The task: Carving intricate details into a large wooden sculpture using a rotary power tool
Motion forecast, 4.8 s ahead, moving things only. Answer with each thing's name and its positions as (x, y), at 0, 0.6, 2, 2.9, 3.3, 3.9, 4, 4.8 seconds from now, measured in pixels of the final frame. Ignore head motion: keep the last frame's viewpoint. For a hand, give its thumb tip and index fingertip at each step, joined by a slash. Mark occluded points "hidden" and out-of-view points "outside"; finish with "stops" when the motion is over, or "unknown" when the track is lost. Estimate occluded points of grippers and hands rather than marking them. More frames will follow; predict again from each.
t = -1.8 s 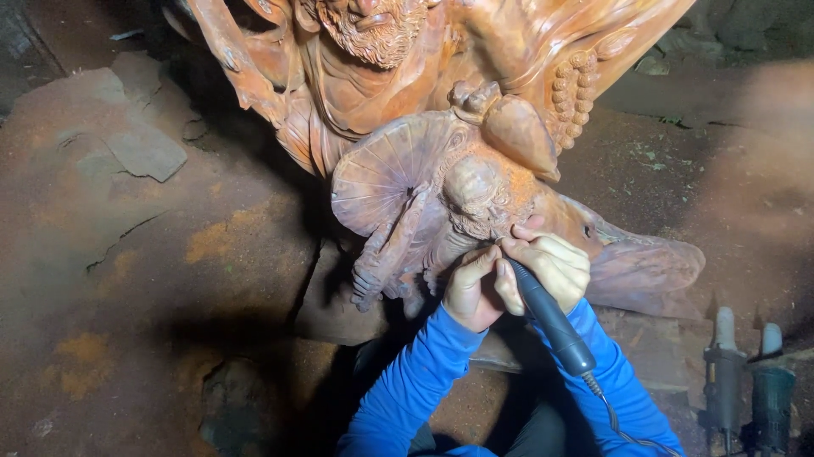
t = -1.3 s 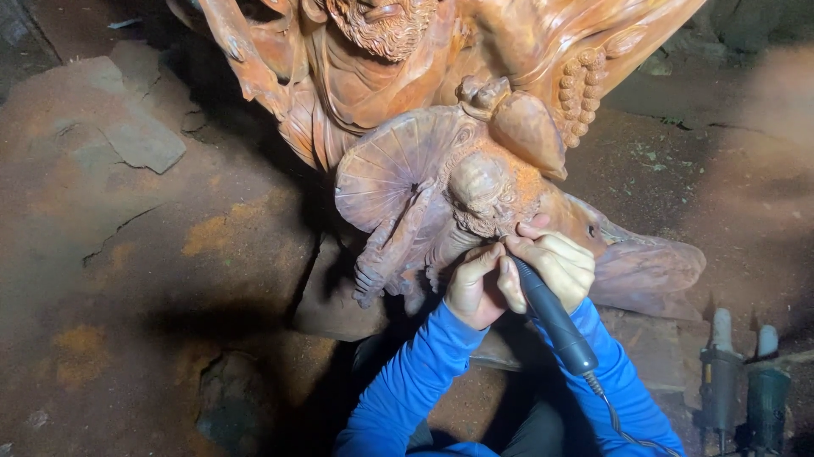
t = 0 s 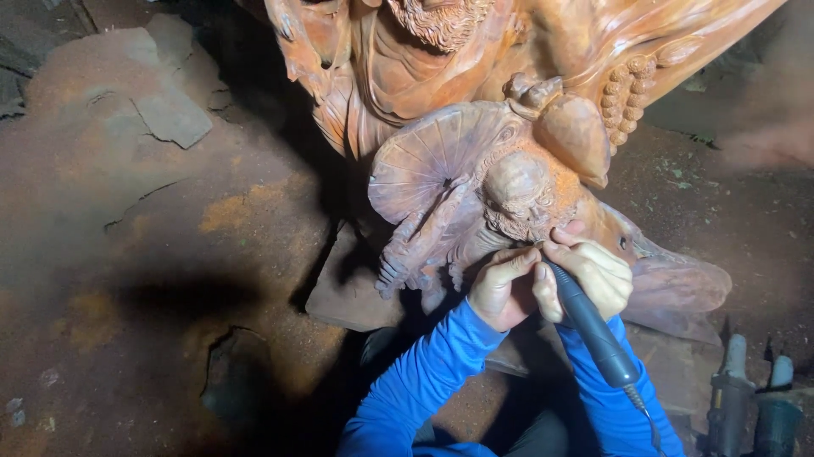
dark blue-gray corded rotary carving tool: (590, 324) (586, 323) (579, 321) (586, 323) (590, 324) (598, 320) (613, 317) (641, 290)
left hand: (533, 252)/(536, 257) (532, 251)/(534, 256) (532, 250)/(533, 257) (531, 250)/(533, 254) (534, 250)/(535, 254) (544, 246)/(547, 249) (567, 238)/(572, 245) (585, 231)/(602, 231)
right hand: (540, 260)/(547, 241) (535, 261)/(543, 241) (534, 261)/(542, 241) (538, 259)/(547, 239) (540, 260)/(549, 240) (552, 256)/(558, 236) (568, 258)/(573, 235) (575, 246)/(574, 227)

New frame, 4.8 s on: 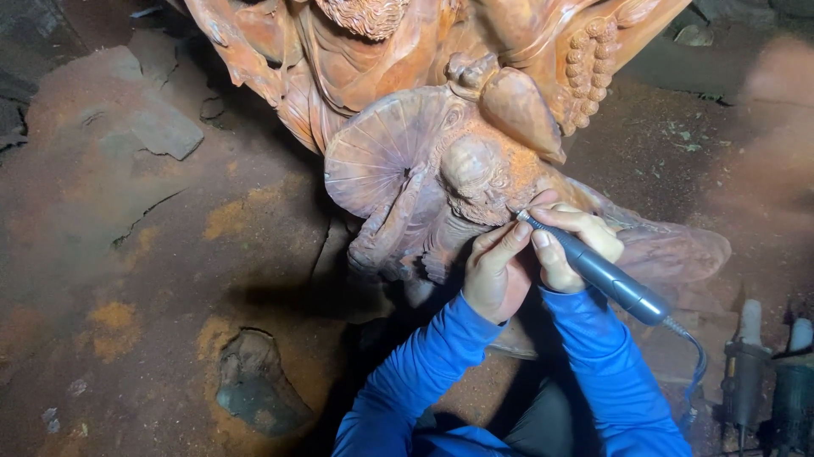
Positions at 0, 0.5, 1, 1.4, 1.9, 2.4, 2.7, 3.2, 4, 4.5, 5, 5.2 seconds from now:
dark blue-gray corded rotary carving tool: (598, 270) (590, 275) (591, 278) (587, 277) (589, 276) (580, 279) (576, 283) (573, 282) (577, 303) (539, 310) (550, 308) (562, 309)
left hand: (532, 216)/(548, 215) (528, 211)/(548, 216) (531, 215)/(543, 224) (526, 213)/(544, 225) (528, 216)/(540, 228) (521, 219)/(533, 235) (518, 223)/(527, 237) (518, 222)/(525, 237) (522, 249)/(528, 264) (501, 242)/(496, 269) (510, 242)/(504, 267) (519, 248)/(517, 272)
right hand: (535, 230)/(534, 210) (533, 225)/(534, 210) (535, 230)/(533, 210) (532, 227)/(534, 209) (535, 231)/(534, 211) (528, 225)/(530, 207) (527, 231)/(530, 210) (522, 228)/(526, 210) (526, 256)/(529, 236) (503, 263)/(513, 242) (512, 258)/(520, 239) (523, 264)/(527, 239)

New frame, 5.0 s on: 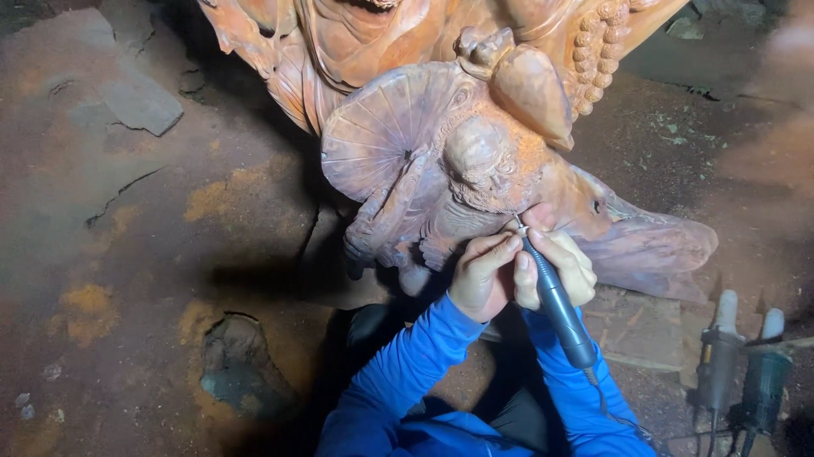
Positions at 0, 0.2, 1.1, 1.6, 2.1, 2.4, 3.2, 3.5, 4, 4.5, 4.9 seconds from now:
dark blue-gray corded rotary carving tool: (558, 302) (572, 303) (581, 295) (568, 299) (615, 282) (608, 283) (606, 280) (604, 280) (610, 279) (599, 292) (615, 296)
left hand: (519, 234)/(512, 259) (529, 239)/(526, 264) (528, 234)/(539, 248) (518, 234)/(526, 243) (548, 233)/(558, 244) (544, 228)/(557, 246) (546, 227)/(557, 239) (540, 228)/(554, 236) (550, 225)/(565, 232) (536, 233)/(558, 234) (559, 234)/(584, 247)
right hand: (521, 250)/(530, 231) (533, 256)/(538, 231) (537, 250)/(537, 227) (520, 247)/(522, 230) (553, 246)/(546, 226) (547, 242)/(541, 225) (546, 239)/(540, 222) (544, 240)/(539, 223) (549, 240)/(543, 221) (539, 244)/(537, 229) (546, 248)/(545, 233)

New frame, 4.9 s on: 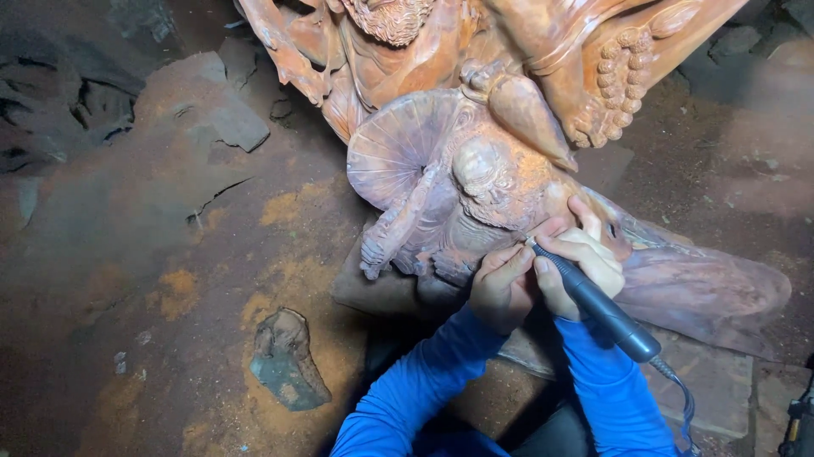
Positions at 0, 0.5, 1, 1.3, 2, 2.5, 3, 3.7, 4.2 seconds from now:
dark blue-gray corded rotary carving tool: (595, 302) (621, 290) (617, 287) (610, 287) (610, 283) (618, 283) (616, 284) (611, 287) (638, 284)
left hand: (535, 237)/(555, 249) (549, 241)/(572, 238) (557, 232)/(583, 236) (547, 239)/(568, 222) (539, 244)/(559, 241) (551, 238)/(567, 247) (545, 239)/(555, 252) (546, 237)/(557, 250) (565, 223)/(582, 233)
right hand: (537, 255)/(541, 241) (557, 250)/(552, 242) (561, 248)/(555, 235) (564, 245)/(559, 235) (561, 243)/(556, 233) (569, 241)/(562, 230) (569, 238)/(563, 227) (566, 238)/(562, 227) (565, 248)/(560, 221)

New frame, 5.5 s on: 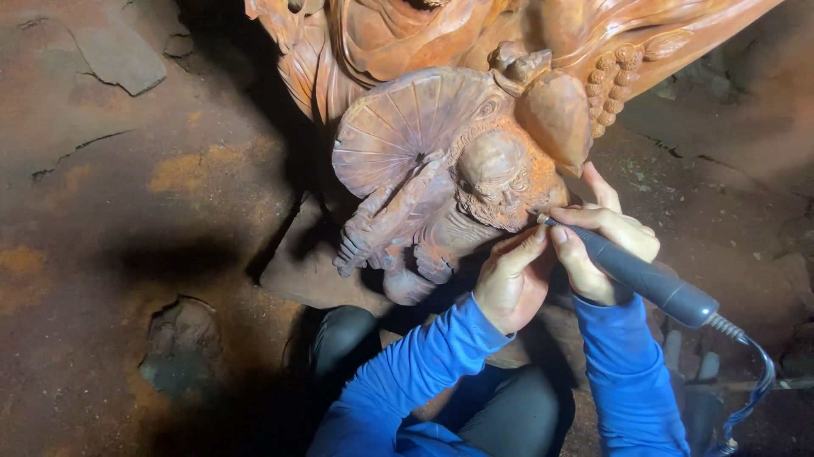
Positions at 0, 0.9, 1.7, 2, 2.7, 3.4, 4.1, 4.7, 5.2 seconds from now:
dark blue-gray corded rotary carving tool: (633, 270) (644, 271) (643, 268) (646, 268) (647, 267) (645, 261) (654, 270) (654, 268) (635, 265)
left hand: (546, 227)/(557, 222) (549, 237)/(555, 235) (553, 233)/(561, 224) (557, 235)/(565, 222) (558, 233)/(564, 223) (585, 223)/(600, 230) (608, 224)/(628, 241) (579, 225)/(598, 228) (551, 232)/(570, 225)
right hand: (559, 225)/(553, 216) (564, 238)/(561, 225) (564, 239)/(562, 223) (564, 242)/(557, 230) (566, 234)/(559, 222) (567, 233)/(554, 223) (564, 239)/(559, 226) (575, 233)/(570, 223) (566, 224)/(562, 218)

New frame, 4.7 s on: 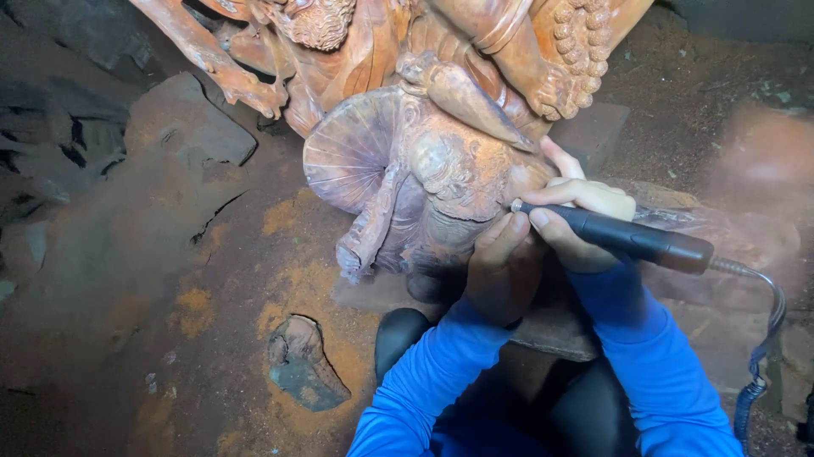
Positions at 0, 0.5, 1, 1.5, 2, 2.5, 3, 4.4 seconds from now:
dark blue-gray corded rotary carving tool: (618, 235) (608, 235) (610, 228) (617, 231) (601, 226) (580, 282) (518, 314) (475, 302)
left hand: (524, 208)/(543, 207) (521, 217)/(540, 206) (517, 204)/(527, 204) (527, 207)/(539, 196) (515, 195)/(526, 188) (512, 230)/(514, 231) (482, 260)/(485, 262) (460, 230)/(464, 248)
right hand: (534, 214)/(531, 205) (523, 208)/(524, 202) (530, 209)/(529, 195) (543, 202)/(540, 184) (530, 195)/(526, 179) (527, 245)/(529, 214) (466, 289)/(473, 250) (459, 264)/(472, 233)

